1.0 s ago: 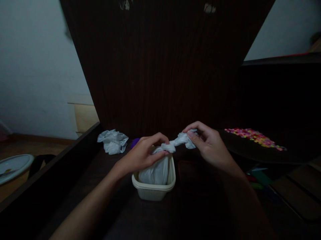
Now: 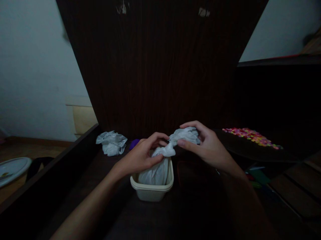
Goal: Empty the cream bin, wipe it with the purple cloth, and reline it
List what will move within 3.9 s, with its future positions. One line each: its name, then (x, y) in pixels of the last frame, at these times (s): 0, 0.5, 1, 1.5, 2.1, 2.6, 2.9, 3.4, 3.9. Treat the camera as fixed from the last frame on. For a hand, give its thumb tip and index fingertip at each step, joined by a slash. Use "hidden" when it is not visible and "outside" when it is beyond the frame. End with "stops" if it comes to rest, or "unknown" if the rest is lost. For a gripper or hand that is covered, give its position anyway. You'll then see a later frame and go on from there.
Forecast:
left hand: (166, 156)/(171, 141) (164, 158)/(163, 159) (172, 158)/(171, 147) (171, 159)/(170, 155) (168, 162)/(167, 144) (165, 156)/(165, 125) (167, 157)/(163, 121) (169, 165)/(170, 124) (164, 164)/(170, 127)
right hand: (176, 141)/(180, 131) (180, 132)/(186, 133) (178, 140)/(174, 135) (178, 133)/(180, 132) (190, 125)/(196, 117) (199, 128)/(203, 127) (167, 143)/(170, 155) (162, 140)/(168, 135) (177, 132)/(188, 130)

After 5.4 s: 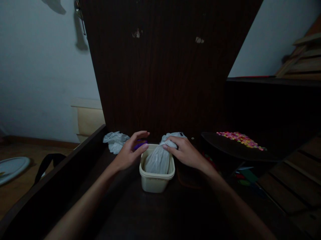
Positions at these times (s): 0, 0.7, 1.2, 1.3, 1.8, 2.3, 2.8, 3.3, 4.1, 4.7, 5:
filled white plastic bag: (160, 157) (158, 158) (159, 157) (159, 155) (174, 125) (179, 135) (173, 141) (173, 142) (172, 142) (177, 143) (177, 143)
left hand: (148, 145)/(148, 134) (153, 192)/(150, 151) (155, 192)/(150, 153) (154, 192)/(149, 153) (154, 192)/(150, 154) (154, 193)/(150, 154) (154, 192)/(150, 156) (154, 193)/(149, 155) (153, 195)/(151, 157) (150, 203)/(150, 158) (150, 204)/(150, 157)
right hand: (163, 146)/(166, 150) (161, 145)/(165, 150) (162, 139)/(166, 144) (164, 134)/(168, 139) (196, 99)/(195, 105) (184, 117)/(186, 121) (180, 137)/(181, 131) (169, 148)/(171, 140) (168, 139)/(167, 138) (142, 145)/(142, 143) (142, 148)/(142, 143)

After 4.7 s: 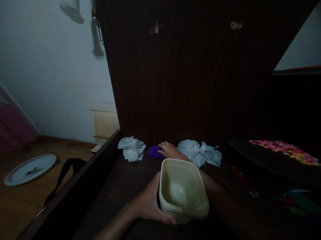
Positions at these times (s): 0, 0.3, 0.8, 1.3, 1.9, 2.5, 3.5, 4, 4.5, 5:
cream plastic bin: (183, 191) (183, 191) (183, 191) (184, 191) (182, 190) (177, 183) (174, 176) (175, 179) (175, 182) (179, 187)
purple cloth: (155, 151) (155, 152) (157, 155) (157, 152) (165, 144) (179, 147) (189, 201) (187, 203) (186, 209) (181, 210)
left hand: (174, 233)/(169, 170) (174, 235)/(169, 169) (174, 233)/(169, 169) (174, 235)/(170, 169) (174, 232)/(169, 170) (174, 217)/(165, 166) (174, 190)/(170, 163) (171, 192)/(165, 162) (170, 193)/(164, 162) (171, 197)/(164, 164)
right hand: (158, 152)/(158, 149) (158, 155)/(157, 149) (157, 154)/(158, 151) (156, 149)/(157, 146) (162, 138)/(163, 139) (176, 142)/(175, 140) (185, 182)/(176, 177) (198, 207)/(187, 202) (187, 210)/(185, 207) (181, 233)/(178, 211)

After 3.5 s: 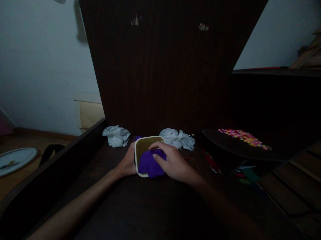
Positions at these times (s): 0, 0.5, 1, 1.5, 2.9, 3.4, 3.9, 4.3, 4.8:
cream plastic bin: (150, 155) (151, 158) (151, 160) (153, 164) (155, 167) (154, 165) stops
purple cloth: (151, 163) (154, 171) (153, 175) (150, 177) (153, 184) (151, 180) (149, 178) stops
left hand: (149, 166)/(148, 145) (147, 169)/(143, 144) (147, 170)/(141, 144) (147, 173)/(142, 145) (147, 174)/(144, 148) (147, 173)/(143, 147) stops
right hand: (155, 155)/(147, 151) (164, 175)/(157, 173) (156, 178)/(156, 177) (149, 194)/(150, 181) (155, 182)/(148, 182) (152, 174)/(146, 173) (152, 176)/(150, 174) (155, 170)/(151, 169) (148, 186)/(145, 164)

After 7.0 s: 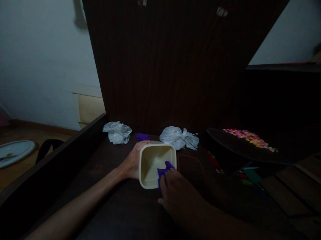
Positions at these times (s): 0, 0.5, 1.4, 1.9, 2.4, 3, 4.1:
purple cloth: (165, 173) (163, 171) hidden hidden (148, 174) (150, 181) (152, 164)
left hand: (151, 178)/(150, 145) (154, 182)/(154, 148) (151, 183)/(148, 151) (150, 176)/(147, 153) (148, 178)/(146, 150) (148, 185)/(147, 149) (150, 178)/(147, 148)
right hand: (156, 197)/(155, 184) (146, 208)/(156, 182) (136, 212)/(143, 172) (128, 204)/(130, 167) (126, 203)/(137, 171) (136, 233)/(143, 185) (133, 206)/(137, 171)

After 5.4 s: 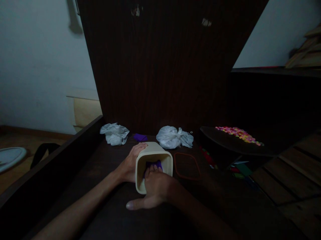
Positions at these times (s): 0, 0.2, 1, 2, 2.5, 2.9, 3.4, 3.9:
purple cloth: (153, 167) (154, 163) (147, 169) (156, 168) (153, 172) (150, 176) (147, 181) (158, 170)
left hand: (149, 183)/(146, 149) (149, 181)/(145, 148) (148, 173)/(145, 149) (150, 181)/(148, 149) (148, 179)/(146, 149) (148, 174)/(146, 149) (147, 181)/(145, 147) (149, 182)/(149, 150)
right hand: (125, 210)/(144, 171) (122, 205)/(138, 173) (119, 205)/(132, 164) (136, 219)/(148, 173) (138, 209)/(141, 175) unknown

